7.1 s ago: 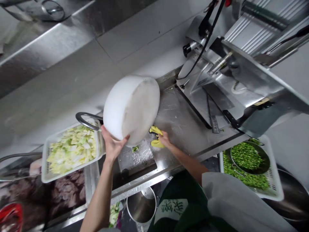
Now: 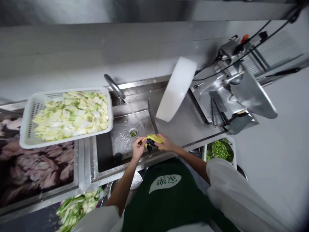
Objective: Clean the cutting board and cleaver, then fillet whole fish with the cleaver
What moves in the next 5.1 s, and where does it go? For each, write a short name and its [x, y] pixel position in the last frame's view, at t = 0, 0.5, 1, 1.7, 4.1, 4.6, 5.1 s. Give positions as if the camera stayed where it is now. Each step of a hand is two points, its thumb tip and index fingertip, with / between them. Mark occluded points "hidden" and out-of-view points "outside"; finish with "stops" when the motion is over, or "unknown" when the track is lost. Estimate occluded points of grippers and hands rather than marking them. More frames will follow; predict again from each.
round white cutting board: [176, 89] [176, 89] [176, 89] [176, 89] [179, 84] [176, 82] [178, 89]
yellow cloth with black trim: [153, 141] [222, 134] [242, 138] [200, 130] [191, 125] stops
left hand: [147, 138]/[146, 138] [202, 128]/[196, 131] [209, 140]/[202, 137] [191, 149]/[189, 150] [188, 85]/[180, 66] [186, 81]/[181, 63] [180, 97]/[178, 77]
right hand: [155, 143]/[155, 138] [202, 129]/[199, 128] [212, 128]/[204, 126] [208, 133]/[202, 133] [174, 117]/[170, 117] [184, 97]/[178, 97] [193, 93]/[186, 93]

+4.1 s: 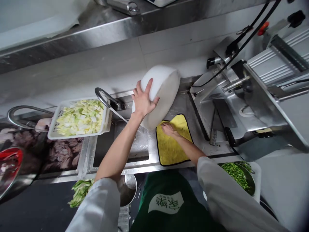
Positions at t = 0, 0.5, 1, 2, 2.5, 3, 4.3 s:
round white cutting board: [158, 95] [164, 91] [163, 99] [164, 90] [171, 94] [170, 95] [173, 137]
left hand: [162, 98]/[152, 79] [162, 93]/[158, 74] [151, 110]/[148, 90] [167, 87]/[157, 67] [157, 91]/[169, 97] [164, 107]/[165, 103] [155, 154]/[159, 154]
right hand: [163, 128]/[161, 127] [174, 107]/[170, 107] [179, 104]/[177, 103] [171, 71]/[171, 73] unknown

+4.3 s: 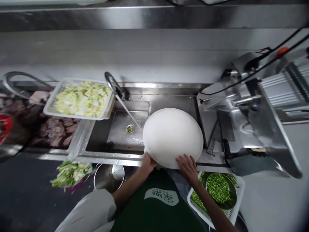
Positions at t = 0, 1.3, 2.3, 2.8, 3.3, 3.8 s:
round white cutting board: [173, 137] [130, 132] stops
clump of green vegetable scraps: [129, 130] [129, 130] [131, 130] [132, 130] [128, 130] [77, 164]
left hand: [151, 150]/[155, 151] [86, 148]/[84, 141] [84, 148]/[83, 142] [83, 147]/[82, 142] [82, 147]/[82, 143] [67, 170]/[77, 160]
right hand: [181, 165]/[175, 160] [130, 132]/[130, 133] [128, 135]/[132, 133] [130, 136]/[132, 134] [126, 135]/[128, 135] [83, 168]/[83, 170]

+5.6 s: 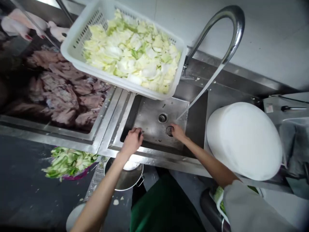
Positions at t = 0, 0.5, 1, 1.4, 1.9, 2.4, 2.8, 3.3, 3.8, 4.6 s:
metal drain strainer: [170, 131] [180, 136] stops
round metal sink plug: [137, 133] [137, 133] [137, 133] [133, 134] hidden hidden hidden hidden hidden [166, 102]
left hand: [143, 134]/[144, 132] [125, 129]/[123, 119] [124, 128]/[124, 120] [122, 128]/[123, 121] [122, 128]/[123, 121] [123, 128]/[123, 121] [123, 128]/[122, 121] [123, 127]/[121, 123] [123, 127]/[121, 122] [121, 127]/[122, 121]
right hand: [172, 131]/[167, 128] [173, 108]/[177, 104] [158, 123]/[155, 120] [137, 139]/[130, 136] [147, 115]/[146, 110] [149, 133]/[148, 134] [158, 136]/[156, 138] [147, 118]/[146, 113] [157, 131]/[155, 132] [143, 110]/[145, 106]

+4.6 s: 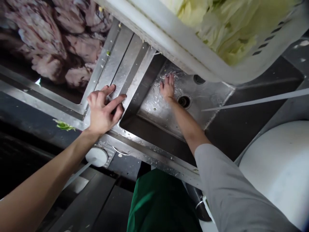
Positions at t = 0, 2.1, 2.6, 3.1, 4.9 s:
round metal sink plug: [199, 79] hidden [163, 86] stops
left hand: [122, 105]/[125, 97] [122, 108]/[128, 97] [129, 111]/[133, 100] [167, 153]/[169, 142] outside

